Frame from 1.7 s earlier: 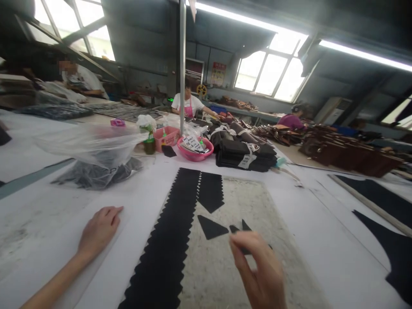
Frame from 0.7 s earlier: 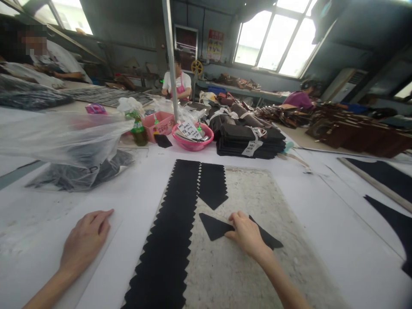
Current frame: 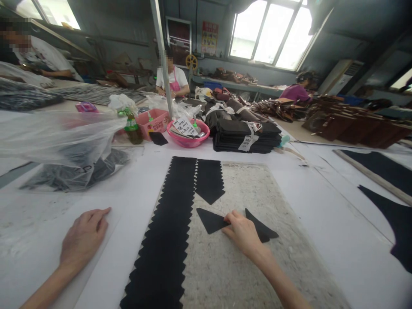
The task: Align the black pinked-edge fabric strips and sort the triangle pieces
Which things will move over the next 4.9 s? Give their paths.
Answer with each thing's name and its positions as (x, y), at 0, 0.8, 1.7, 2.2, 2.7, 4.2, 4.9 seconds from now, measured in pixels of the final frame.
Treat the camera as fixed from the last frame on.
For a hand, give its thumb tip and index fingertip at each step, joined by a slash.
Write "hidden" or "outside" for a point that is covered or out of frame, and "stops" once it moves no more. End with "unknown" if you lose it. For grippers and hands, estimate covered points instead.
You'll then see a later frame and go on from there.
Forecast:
black fabric triangle: (212, 221) (208, 220) (208, 220) (208, 219) (207, 219) (213, 237) (212, 206)
left hand: (104, 218)/(108, 210) (104, 217)/(108, 209) (103, 218)/(108, 209) (103, 218)/(108, 209) (103, 219)/(108, 209) (208, 236)/(206, 237) (200, 197)/(195, 203)
right hand: (227, 228)/(227, 223) (219, 221)/(216, 223) (215, 226)/(213, 228) (214, 229)/(213, 233) (215, 227)/(214, 232) (221, 224)/(221, 225) (226, 205)/(227, 205)

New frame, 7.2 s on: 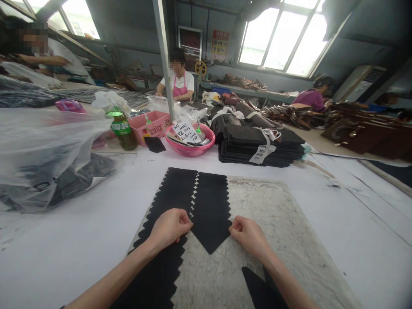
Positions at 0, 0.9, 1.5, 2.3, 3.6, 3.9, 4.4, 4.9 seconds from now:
black fabric triangle: (259, 291) (259, 291) (259, 291) (259, 291) (263, 301) outside (216, 297) (210, 245)
left hand: (193, 223)/(187, 229) (192, 223)/(187, 228) (190, 225)/(188, 227) (192, 224)/(186, 229) (190, 227)/(188, 230) (187, 218)/(187, 218) (205, 272)/(195, 277) (194, 232)/(187, 236)
right hand: (235, 230)/(235, 234) (234, 229)/(235, 233) (233, 227)/(235, 233) (234, 228)/(235, 232) (264, 307)/(270, 293) (266, 296)/(276, 299) (218, 292)/(222, 285) (225, 239)/(232, 245)

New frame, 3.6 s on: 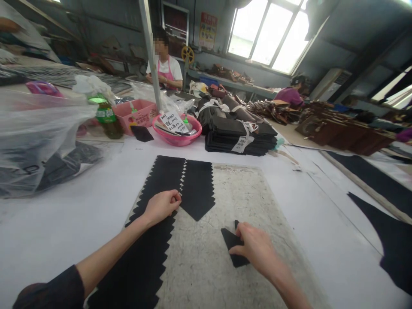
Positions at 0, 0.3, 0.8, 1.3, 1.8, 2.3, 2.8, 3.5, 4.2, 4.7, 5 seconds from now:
black fabric triangle: (236, 248) (238, 252) (201, 246) (197, 216) stops
left hand: (180, 202)/(179, 205) (177, 194)/(177, 196) (192, 228)/(185, 234) (183, 205)/(178, 209) (182, 205)/(178, 208) (183, 207)/(178, 209) (182, 206)/(178, 210) (179, 199)/(176, 202) (180, 223)/(193, 213) (181, 223)/(195, 214) (182, 226)/(196, 215)
right hand: (235, 250)/(240, 241) (237, 242)/(243, 242) (202, 242)/(205, 237) (209, 209)/(214, 214) (212, 204)/(217, 213) (213, 207)/(217, 213) stops

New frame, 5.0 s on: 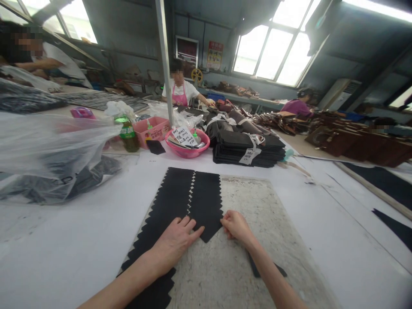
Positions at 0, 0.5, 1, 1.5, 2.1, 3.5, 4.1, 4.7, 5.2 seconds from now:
black fabric triangle: (259, 267) (259, 267) (262, 263) (255, 261) (217, 271) (205, 235) stops
left hand: (190, 239)/(204, 228) (190, 240)/(206, 228) (186, 239)/(206, 229) (185, 239)/(204, 229) (211, 287)/(211, 267) (188, 224)/(183, 230) stops
right hand: (223, 222)/(223, 224) (224, 222)/(223, 219) (250, 241)/(253, 238) (248, 241)/(251, 240) (231, 253)/(233, 255) (222, 225)/(226, 231) stops

